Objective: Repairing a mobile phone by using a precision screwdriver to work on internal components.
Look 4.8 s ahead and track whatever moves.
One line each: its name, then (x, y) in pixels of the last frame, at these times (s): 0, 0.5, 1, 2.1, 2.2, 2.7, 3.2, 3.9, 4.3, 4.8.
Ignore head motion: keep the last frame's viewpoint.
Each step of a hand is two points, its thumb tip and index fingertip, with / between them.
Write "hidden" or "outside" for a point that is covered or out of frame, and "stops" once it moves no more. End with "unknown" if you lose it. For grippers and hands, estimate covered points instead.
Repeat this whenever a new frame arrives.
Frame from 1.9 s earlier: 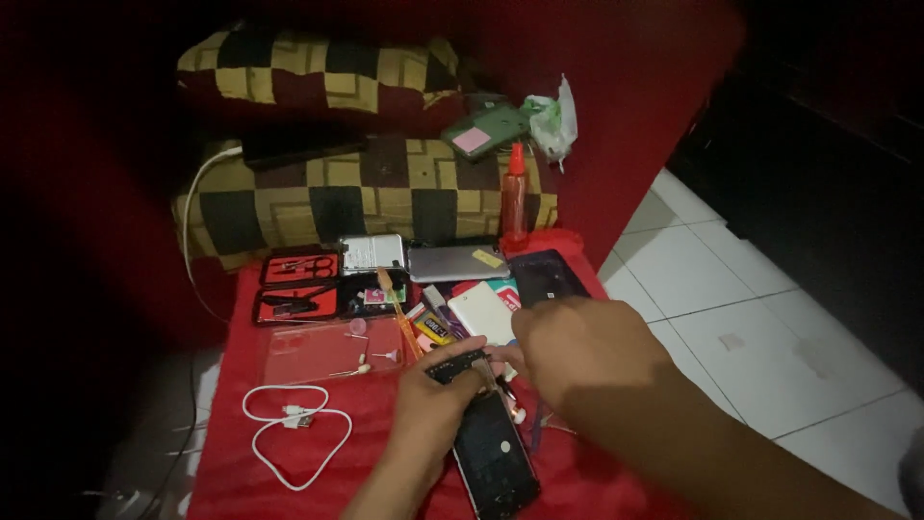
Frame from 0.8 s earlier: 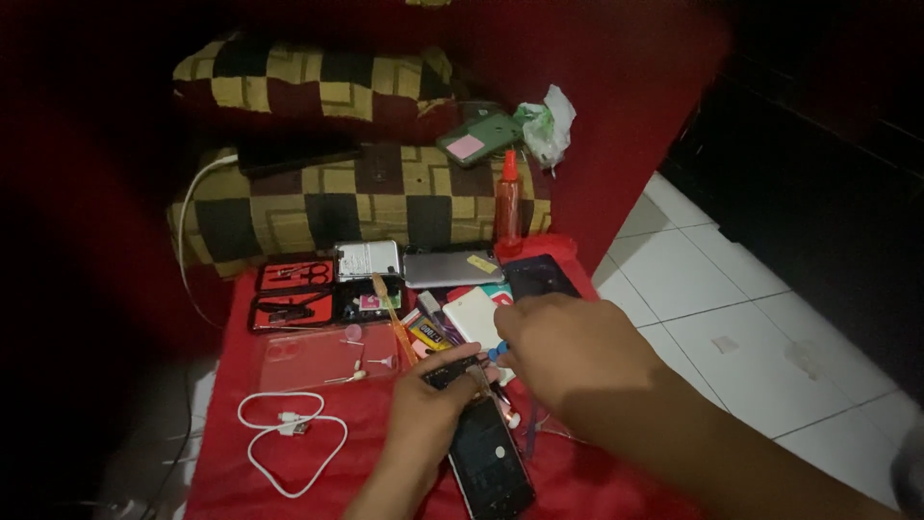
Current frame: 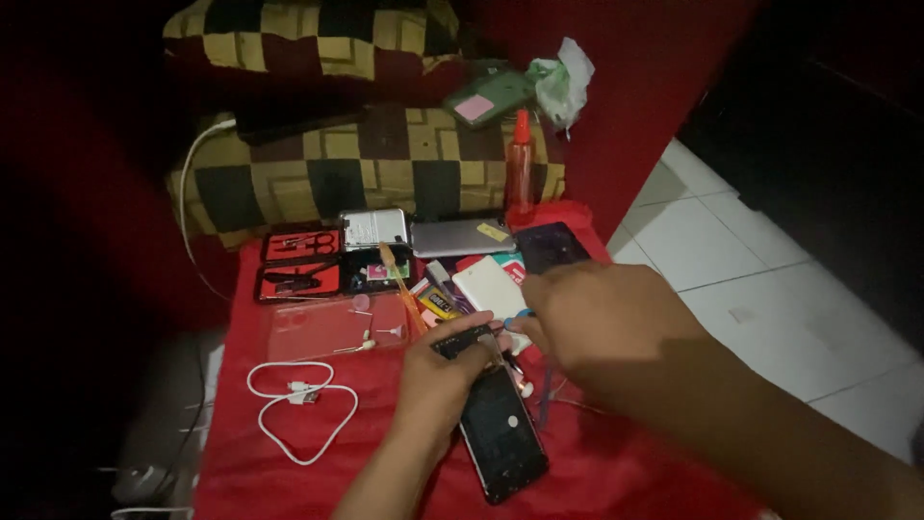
opened black smartphone: (494, 416) (496, 414) (492, 409) (494, 386) (495, 385) (504, 388) (502, 382) (490, 376) stops
blue precision screwdriver: (523, 315) (544, 302) (564, 290) (554, 344) (554, 344) (558, 342) (557, 342) (562, 307) stops
left hand: (493, 349)/(494, 319) (484, 352)/(488, 310) (486, 343)/(487, 309) (481, 332)/(480, 348) (481, 331)/(481, 352) (492, 337)/(487, 357) (490, 331)/(485, 348) (457, 343)/(488, 319) (506, 359)/(494, 302) (495, 352)/(494, 314)
right hand: (527, 326)/(550, 320) (537, 342)/(573, 336) (572, 294)/(562, 299) (519, 369)/(505, 351) (524, 367)/(510, 350) (527, 375)/(523, 356) (520, 354)/(513, 346) (536, 321)/(520, 311) (537, 317)/(525, 310) (529, 321)/(520, 312)

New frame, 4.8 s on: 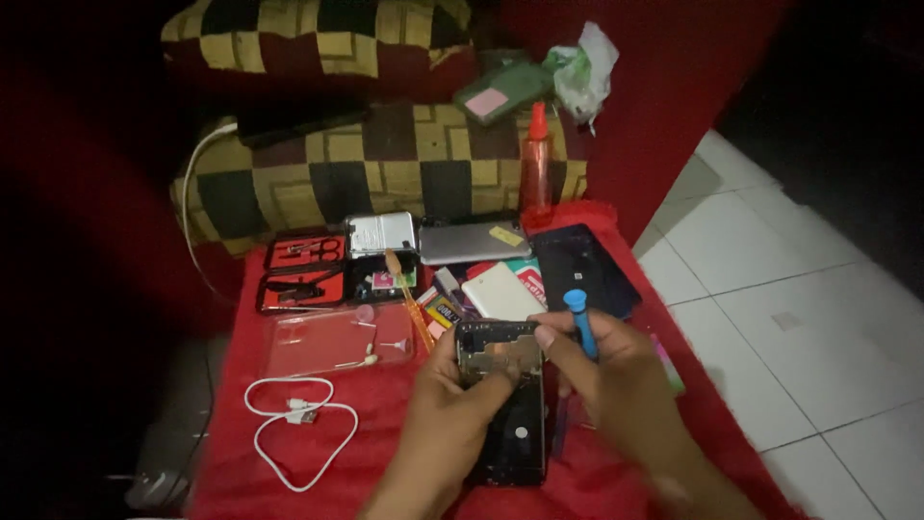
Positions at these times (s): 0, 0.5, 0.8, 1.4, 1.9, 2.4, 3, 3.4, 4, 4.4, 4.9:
opened black smartphone: (505, 404) (504, 404) (489, 413) (449, 430) (442, 435) (488, 405) (521, 374) (510, 381) (479, 376) (479, 387) (480, 392)
blue precision screwdriver: (583, 325) (583, 329) (573, 343) (543, 425) (573, 402) (544, 399) (601, 322) (586, 334) (769, 281) (735, 281) (695, 267)
left hand: (507, 378)/(507, 334) (509, 376)/(510, 333) (470, 356)/(492, 302) (440, 396)/(508, 362) (443, 405)/(512, 373) (480, 348)/(472, 321) (494, 386)/(489, 307) (509, 358)/(504, 321) (449, 339)/(470, 316) (465, 351)/(472, 319) (453, 330)/(470, 334)
right hand: (546, 342)/(536, 330) (547, 344)/(543, 331) (538, 374)/(521, 332) (498, 428)/(498, 395) (528, 392)/(524, 359) (503, 392)/(515, 411) (563, 321)/(535, 329) (552, 333)/(533, 353) (720, 260)/(722, 249) (686, 278)/(707, 254) (656, 291)/(766, 216)

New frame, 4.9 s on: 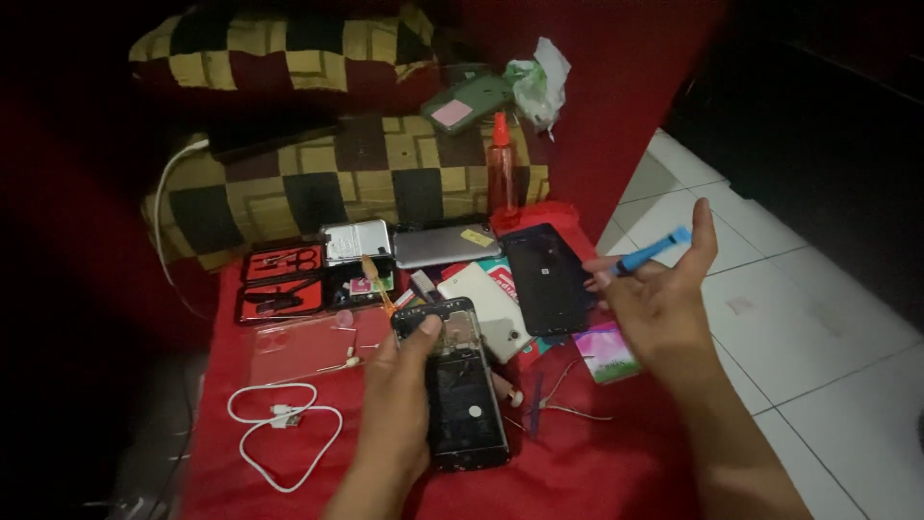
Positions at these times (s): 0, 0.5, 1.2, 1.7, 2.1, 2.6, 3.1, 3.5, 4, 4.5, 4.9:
opened black smartphone: (455, 384) (455, 384) (464, 395) (490, 426) (495, 433) (495, 431) (496, 433) (493, 430) (489, 426) (469, 409) (472, 410)
blue precision screwdriver: (644, 254) (614, 258) (624, 251) (593, 267) (576, 275) (576, 274) (576, 276) (576, 274) (568, 282) (544, 318) (536, 330)
left hand: (426, 326)/(443, 330) (421, 318)/(443, 335) (431, 320)/(439, 304) (467, 326)/(496, 331) (467, 327)/(497, 336) (477, 330)/(499, 335) (478, 332)/(496, 335) (477, 330)/(498, 335) (471, 327)/(494, 333) (368, 315)/(464, 318) (365, 320)/(464, 315)
right hand: (612, 279)/(701, 204) (596, 292)/(635, 221) (595, 283)/(651, 217) (562, 294)/(632, 225) (547, 305)/(614, 233) (546, 304)/(614, 228) (544, 304)/(613, 231) (542, 304)/(611, 233) (537, 314)/(606, 240) (510, 339)/(569, 278) (509, 351)/(567, 293)

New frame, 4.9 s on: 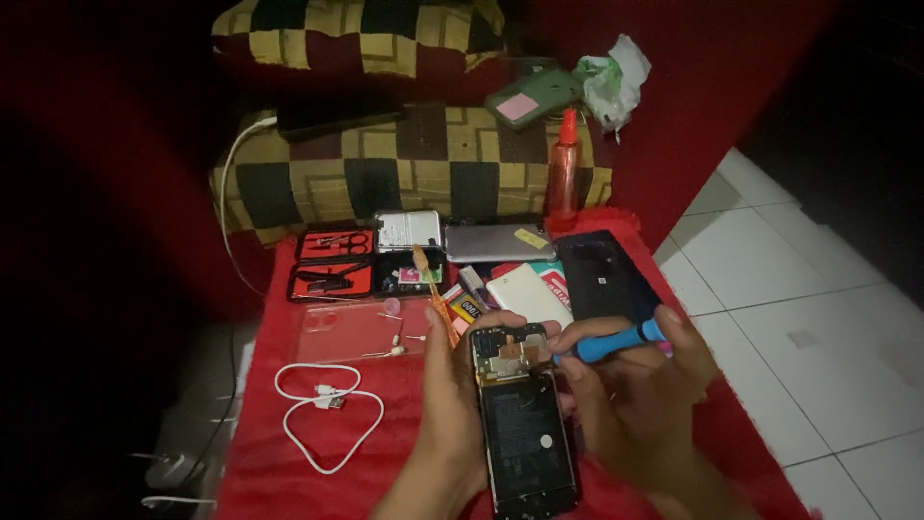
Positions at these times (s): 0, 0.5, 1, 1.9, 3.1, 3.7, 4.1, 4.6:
opened black smartphone: (523, 419) (521, 421) (502, 409) (495, 418) (498, 416) (503, 407) (508, 407) (514, 414)
blue precision screwdriver: (606, 345) (598, 348) (586, 361) (531, 371) (527, 359) (733, 270) (711, 292) (711, 290)
left hand: (421, 313)/(521, 319) (421, 314)/(519, 320) (411, 319)/(511, 296) (415, 320)/(498, 293) (413, 313)/(506, 291) (491, 326)/(509, 309) (487, 330)/(497, 322) (488, 328)/(512, 316)
right hand: (569, 363)/(651, 312) (562, 368)/(637, 321) (580, 359)/(621, 365) (555, 414)/(595, 396) (557, 388)/(552, 354) (735, 271)/(728, 260) (670, 320)/(744, 255) (674, 318)/(749, 255)

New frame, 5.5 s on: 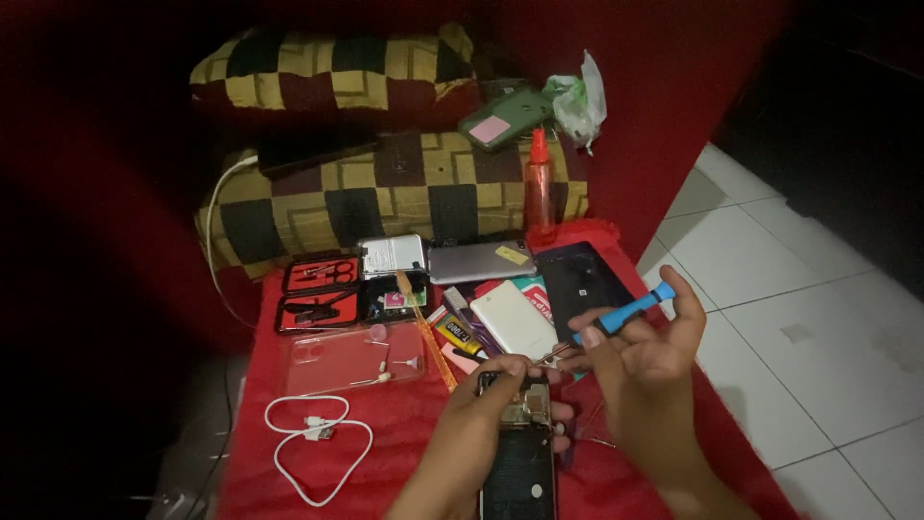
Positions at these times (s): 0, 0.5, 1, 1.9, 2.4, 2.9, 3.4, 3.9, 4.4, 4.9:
opened black smartphone: (517, 462) (515, 461) (513, 459) (492, 438) stops
blue precision screwdriver: (621, 315) (619, 320) (618, 328) (582, 386) (563, 389) (567, 381) (559, 383) (548, 384) (547, 385) (538, 386)
left hand: (513, 362)/(537, 371) (515, 365)/(537, 374) (472, 340)/(531, 364) (406, 332)/(490, 331) (409, 340)/(492, 331) (427, 350)/(491, 319) (433, 349)/(506, 328) (418, 346)/(503, 327) (430, 347)/(506, 328) (427, 341)/(505, 324)
right hand: (591, 341)/(664, 270) (585, 344)/(658, 274) (583, 353)/(660, 286) (554, 399)/(628, 373) (538, 399)/(548, 367) (544, 390)/(594, 395) (567, 414)/(602, 411) (557, 411)/(610, 425) (573, 412)/(565, 376) (547, 400)/(586, 409)

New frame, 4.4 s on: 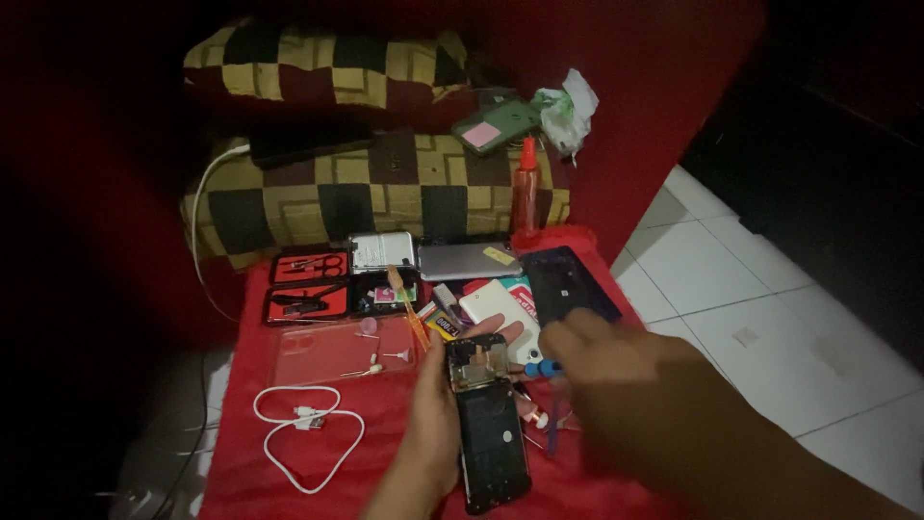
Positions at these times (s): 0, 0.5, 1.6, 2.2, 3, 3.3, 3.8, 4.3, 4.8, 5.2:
opened black smartphone: (488, 422) (488, 417) (494, 419) (498, 423) (507, 439) (511, 439) (512, 441) (508, 440) stops
blue precision screwdriver: (544, 368) (536, 369) (655, 293) (648, 295) (603, 308) (602, 309) (602, 312) (600, 329) (556, 387) (565, 396)
left hand: (432, 334)/(502, 318) (430, 327)/(502, 315) (448, 336)/(498, 332) (464, 339)/(495, 337) (501, 349)/(522, 352) (505, 345)/(528, 354) (506, 346)/(525, 353) (440, 329)/(517, 354) (405, 336)/(510, 353) (404, 338)/(503, 352)
right hand: (568, 392)/(560, 361) (546, 380)/(579, 390) (642, 310)/(691, 253) (619, 322)/(670, 267) (571, 333)/(633, 273) (569, 339)/(633, 272) (569, 338)/(635, 276) (568, 350)/(637, 305) (527, 395)/(604, 370) (531, 405)/(548, 386)

